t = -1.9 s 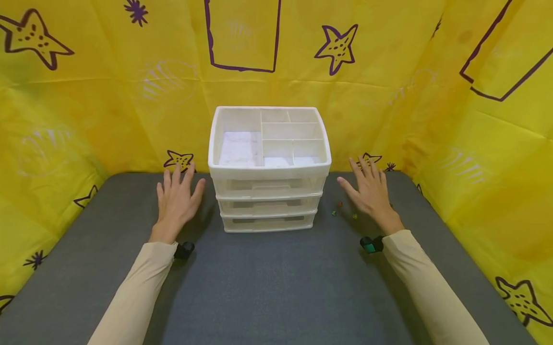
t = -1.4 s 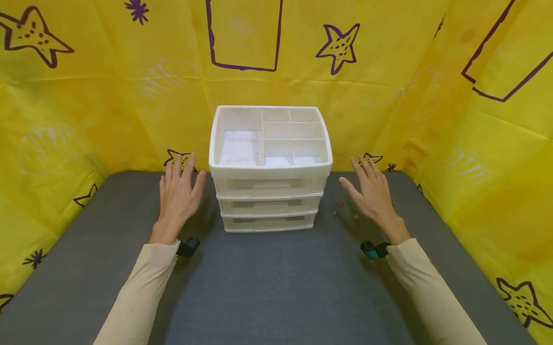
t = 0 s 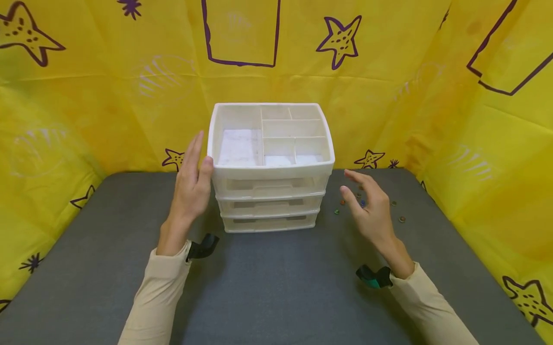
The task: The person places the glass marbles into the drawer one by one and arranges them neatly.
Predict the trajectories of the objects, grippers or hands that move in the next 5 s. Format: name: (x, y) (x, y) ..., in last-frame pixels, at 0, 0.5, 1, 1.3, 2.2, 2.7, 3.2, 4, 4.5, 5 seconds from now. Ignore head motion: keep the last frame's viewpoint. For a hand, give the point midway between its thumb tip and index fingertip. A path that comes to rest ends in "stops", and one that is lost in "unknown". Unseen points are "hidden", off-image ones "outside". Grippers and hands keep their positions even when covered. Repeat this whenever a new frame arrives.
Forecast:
clear plastic drawer: (271, 185) (271, 185) (271, 185) (271, 185) (271, 185) (271, 185) (272, 186) (273, 192) (273, 197) (274, 200)
left hand: (202, 144) (213, 149) stops
right hand: (343, 180) (321, 196) (293, 199) (284, 200) (271, 197) (271, 193) (271, 192) (272, 199) (273, 206) (274, 212)

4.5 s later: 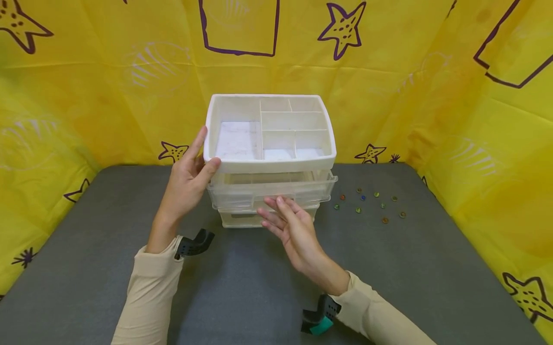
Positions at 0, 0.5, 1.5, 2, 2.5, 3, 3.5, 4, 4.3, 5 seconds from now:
clear plastic drawer: (272, 192) (273, 195) (273, 201) (273, 204) stops
right hand: (272, 201) (272, 208) (273, 222) (272, 225) (273, 227) (273, 228) (272, 230) (271, 234) (268, 239) (280, 250)

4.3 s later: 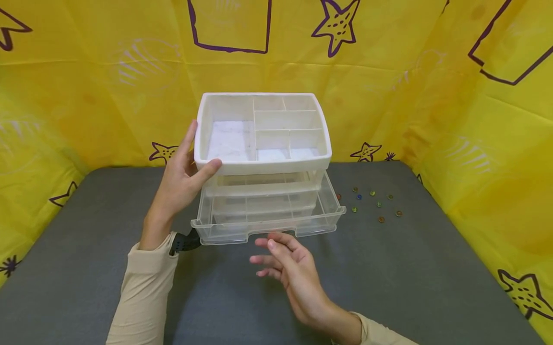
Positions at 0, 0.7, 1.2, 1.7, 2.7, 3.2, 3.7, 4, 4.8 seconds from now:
right hand: (263, 242) (275, 256) (321, 217) (359, 188) (340, 183) (332, 196) (330, 203) (333, 206) (331, 217)

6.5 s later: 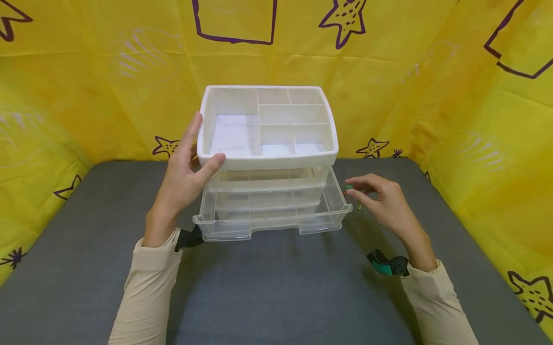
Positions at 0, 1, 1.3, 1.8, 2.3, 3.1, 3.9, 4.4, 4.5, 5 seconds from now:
green glass marble: (348, 187) (346, 172) (343, 171) (328, 180) (307, 190) (294, 200) (294, 205) (268, 216) (268, 216) hidden
right hand: (347, 190) (344, 176) (343, 177) (324, 185) (303, 194) (291, 206) (290, 210) (294, 201) (297, 196) (316, 184)

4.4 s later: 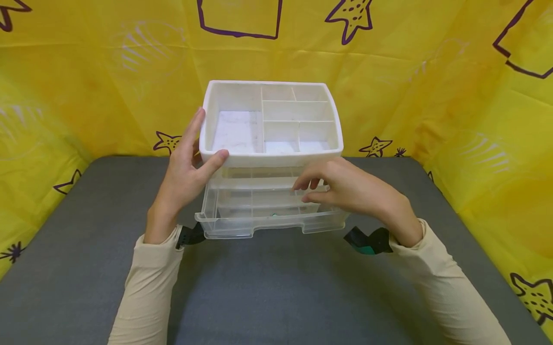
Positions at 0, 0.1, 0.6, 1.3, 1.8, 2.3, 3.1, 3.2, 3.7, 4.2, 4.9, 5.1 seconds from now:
right hand: (297, 199) (301, 194) (320, 182) (342, 181) (343, 183) (345, 184) (345, 189) (345, 189) (345, 192) stops

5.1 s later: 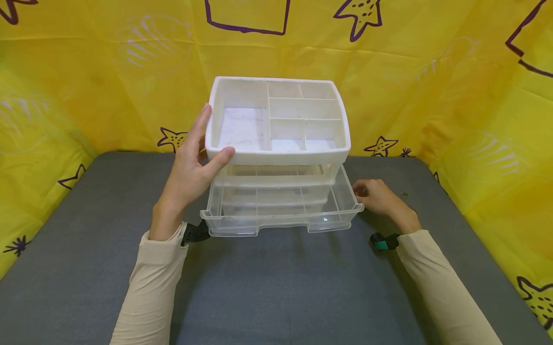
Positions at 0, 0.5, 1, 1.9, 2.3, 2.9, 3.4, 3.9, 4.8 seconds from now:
orange-red glass marble: (358, 195) (356, 189) (359, 181) (362, 172) (359, 170) (354, 171) (342, 173) (322, 184) (301, 194)
right hand: (350, 196) (352, 191) (356, 183) (359, 176) (358, 176) (350, 176) (339, 180) (318, 189) (299, 200)

